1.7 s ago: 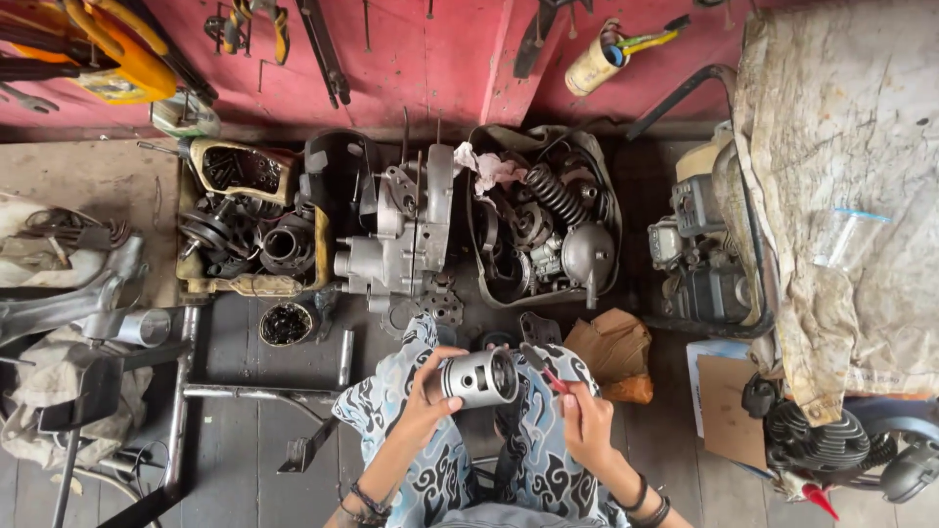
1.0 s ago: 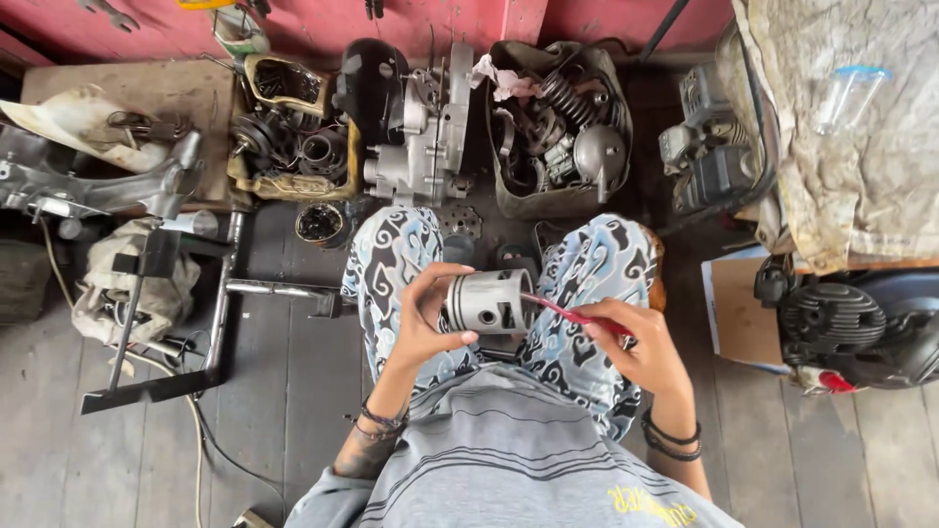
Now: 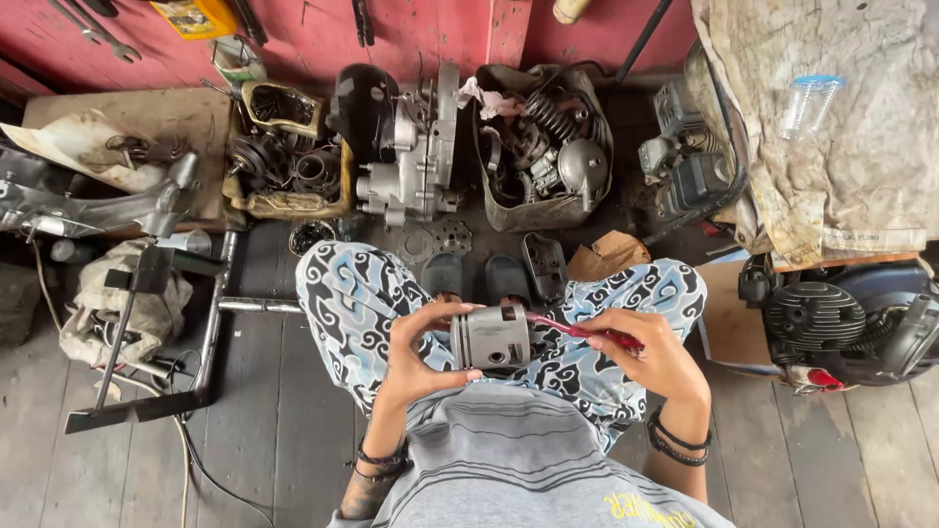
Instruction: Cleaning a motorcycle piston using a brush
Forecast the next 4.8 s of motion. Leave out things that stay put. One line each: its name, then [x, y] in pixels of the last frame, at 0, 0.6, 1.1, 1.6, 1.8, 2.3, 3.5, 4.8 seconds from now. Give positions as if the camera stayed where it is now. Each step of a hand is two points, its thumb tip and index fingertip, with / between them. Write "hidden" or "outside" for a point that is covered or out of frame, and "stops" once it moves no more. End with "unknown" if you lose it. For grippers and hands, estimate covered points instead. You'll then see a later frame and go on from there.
silver motorcycle piston: [490, 337] [509, 348] [488, 318] [484, 318] [488, 321] [484, 319] [488, 307] [479, 302]
red-handled brush: [578, 331] [582, 351] [581, 331] [574, 327] [575, 322] [572, 330] [580, 334] [568, 334]
left hand: [486, 373]/[472, 311] [495, 375]/[494, 316] [480, 349]/[462, 281] [475, 359]/[453, 292] [476, 361]/[457, 293] [469, 360]/[447, 296] [474, 340]/[462, 278] [464, 331]/[443, 276]
right hand: [592, 338]/[577, 329] [594, 352]/[582, 354] [582, 338]/[576, 331] [575, 332]/[573, 326] [576, 328]/[577, 320] [575, 333]/[575, 327] [595, 343]/[590, 328] [580, 343]/[579, 326]

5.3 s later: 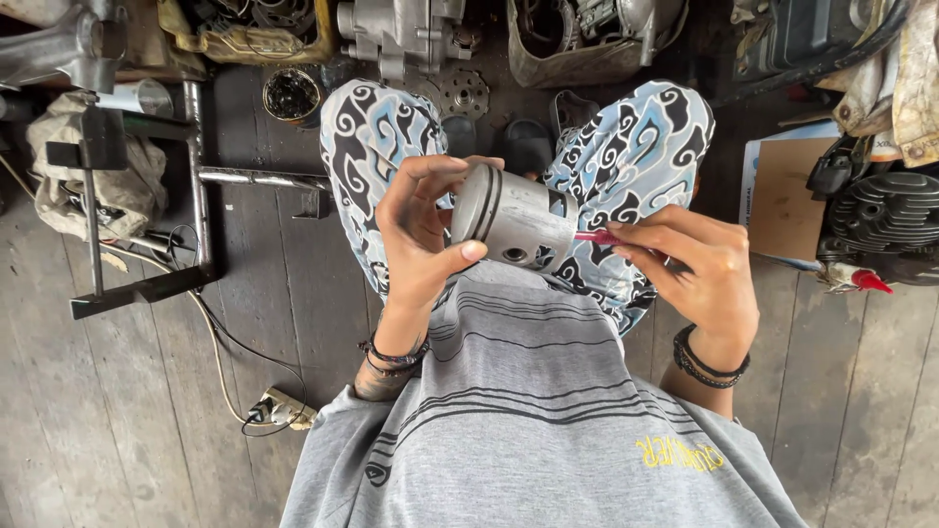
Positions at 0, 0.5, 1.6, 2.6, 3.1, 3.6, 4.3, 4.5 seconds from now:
silver motorcycle piston: [515, 219] [536, 222] [508, 204] [517, 199] [524, 208] [528, 213] [539, 177] [544, 176]
red-handled brush: [605, 238] [610, 247] [614, 235] [591, 241] [582, 247] [586, 249] [588, 231] [598, 222]
left hand: [502, 251]/[471, 164] [525, 277]/[485, 172] [474, 228]/[439, 141] [496, 219]/[449, 140] [519, 229]/[478, 152] [434, 241]/[512, 135] [355, 248]/[461, 94] [327, 246]/[446, 115]
right hand: [616, 238]/[610, 236] [608, 259]/[606, 242] [626, 239]/[620, 232] [605, 246]/[591, 242] [602, 249]/[586, 248] [603, 255]/[586, 252] [591, 249]/[583, 236] [601, 238]/[592, 230]

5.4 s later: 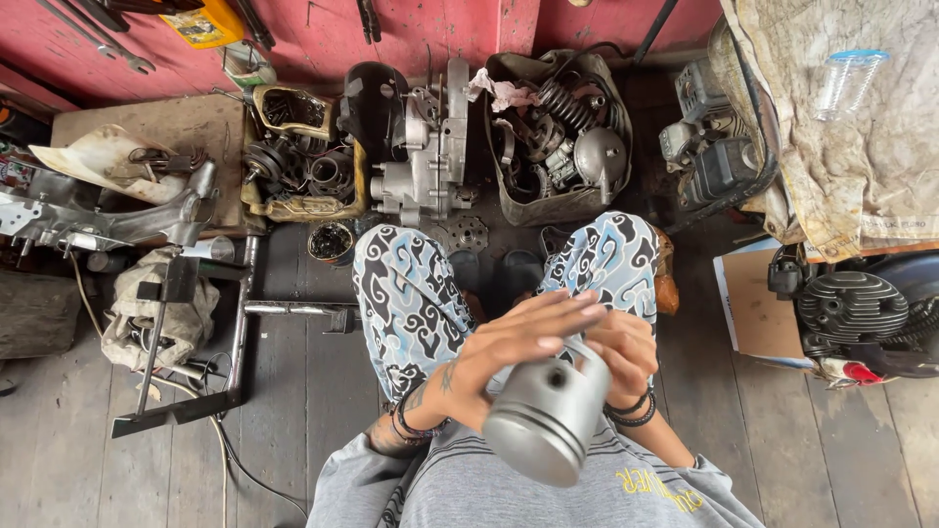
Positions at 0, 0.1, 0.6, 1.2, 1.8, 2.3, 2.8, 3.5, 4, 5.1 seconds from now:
silver motorcycle piston: [546, 411] [560, 433] [512, 302] [444, 274] [484, 288] [484, 292] [488, 296] [484, 293] [486, 294] [489, 301]
red-handled brush: [588, 353] [590, 359] [569, 343] [552, 330] [538, 314] [538, 324] [541, 318] [541, 316] [545, 315] [549, 317]
left hand: [541, 448]/[566, 341] [521, 461]/[583, 370] [528, 356]/[487, 237] [445, 300]/[415, 214] [440, 301]/[475, 241] [485, 309]/[466, 247] [477, 308]/[474, 250] [474, 301]/[466, 247] [488, 312]/[463, 252] [502, 333]/[466, 265]
right hand: [576, 362]/[581, 344] [589, 369]/[574, 339] [543, 319]/[531, 347] [562, 336]/[550, 362] [554, 321]/[538, 325] [553, 326]/[539, 328] [559, 324]/[543, 324] [559, 321]/[545, 326] [563, 322]/[549, 324] [567, 320]/[551, 319]

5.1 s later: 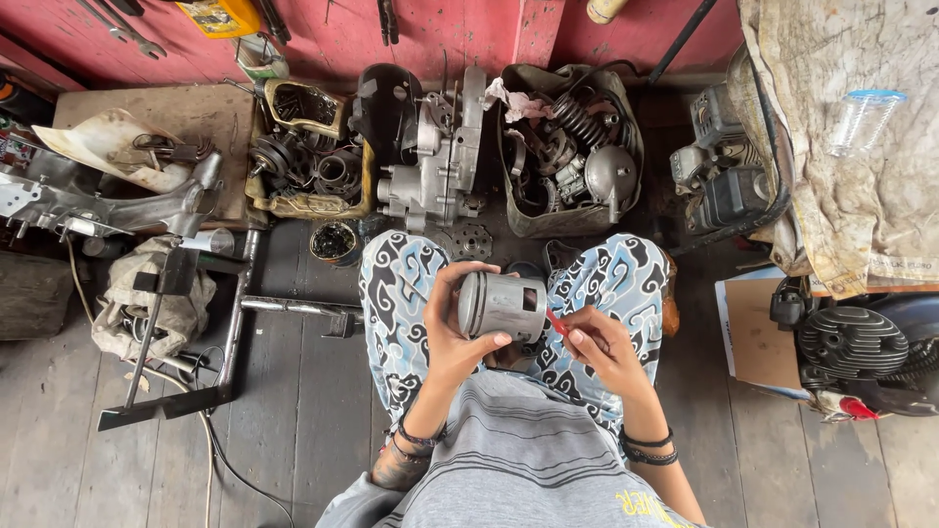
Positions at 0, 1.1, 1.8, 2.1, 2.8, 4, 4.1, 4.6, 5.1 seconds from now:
silver motorcycle piston: [502, 307] [508, 315] [504, 313] [488, 306] [494, 305] [526, 324] [526, 325] [521, 334] [521, 344]
red-handled brush: [558, 326] [561, 332] [559, 341] [551, 333] [563, 320] [593, 303] [585, 314] [593, 314] [567, 343]
left hand: [514, 340]/[480, 270] [524, 355]/[492, 279] [519, 346]/[493, 270] [477, 322]/[479, 259] [473, 304]/[487, 263] [537, 341]/[524, 279] [536, 343]/[526, 280] [523, 342]/[532, 288] [523, 347]/[544, 296]
right hand: [575, 330]/[559, 328] [577, 335]/[562, 334] [576, 344]/[564, 345] [570, 338]/[559, 339] [576, 326]/[563, 325] [609, 282]/[602, 298] [600, 287]/[593, 305] [603, 292]/[604, 304] [573, 315]/[573, 323]

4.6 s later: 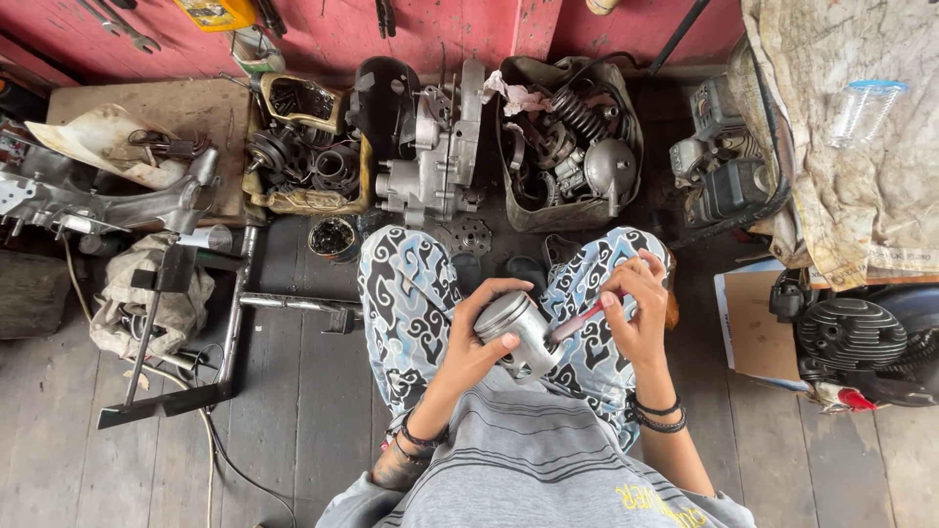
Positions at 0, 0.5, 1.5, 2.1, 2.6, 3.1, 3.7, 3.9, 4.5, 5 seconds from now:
silver motorcycle piston: [518, 333] [518, 343] [520, 350] [521, 348] [521, 349] [518, 347] [516, 341] [514, 348] [513, 351] [518, 359]
red-handled brush: [590, 312] [564, 342] [573, 343] [583, 328] [581, 324] [582, 329] [575, 329] [575, 331] [574, 331] [572, 320]
right hand: [600, 290]/[600, 303] [570, 314]/[570, 321] [576, 316]/[578, 323] [588, 304]/[588, 310] [589, 298]/[587, 305] [585, 307]/[585, 311] [579, 313]/[578, 316] [575, 320]/[573, 324] [578, 317]/[579, 318] [578, 311]/[574, 316]

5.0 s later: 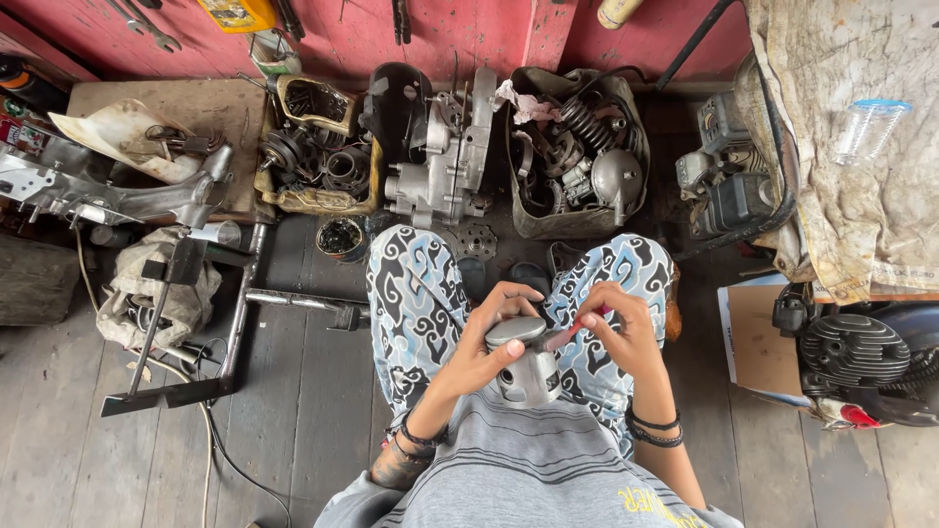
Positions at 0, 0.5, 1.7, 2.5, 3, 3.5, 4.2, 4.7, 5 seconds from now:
silver motorcycle piston: [524, 361] [524, 360] [516, 387] [484, 385] [462, 368] [465, 377] [482, 406] [515, 385] [534, 258]
red-handled brush: [577, 326] [573, 334] [591, 332] [628, 316] [523, 237] [460, 197] [682, 247] [720, 216] [673, 211]
left hand: [521, 342]/[538, 294] [522, 344]/[538, 294] [501, 363]/[520, 318] [455, 360]/[483, 312] [420, 349]/[452, 303] [423, 357]/[452, 306] [431, 397]/[472, 327] [469, 417]/[495, 298] [495, 269]/[521, 241]
right hand: [582, 317]/[579, 322] [576, 322]/[573, 325] [611, 325]/[589, 343] [618, 337]/[603, 343] [489, 261]/[489, 248] [438, 210]/[435, 198] [629, 256]/[635, 247] [701, 252]/[671, 225] [670, 244]/[657, 214]

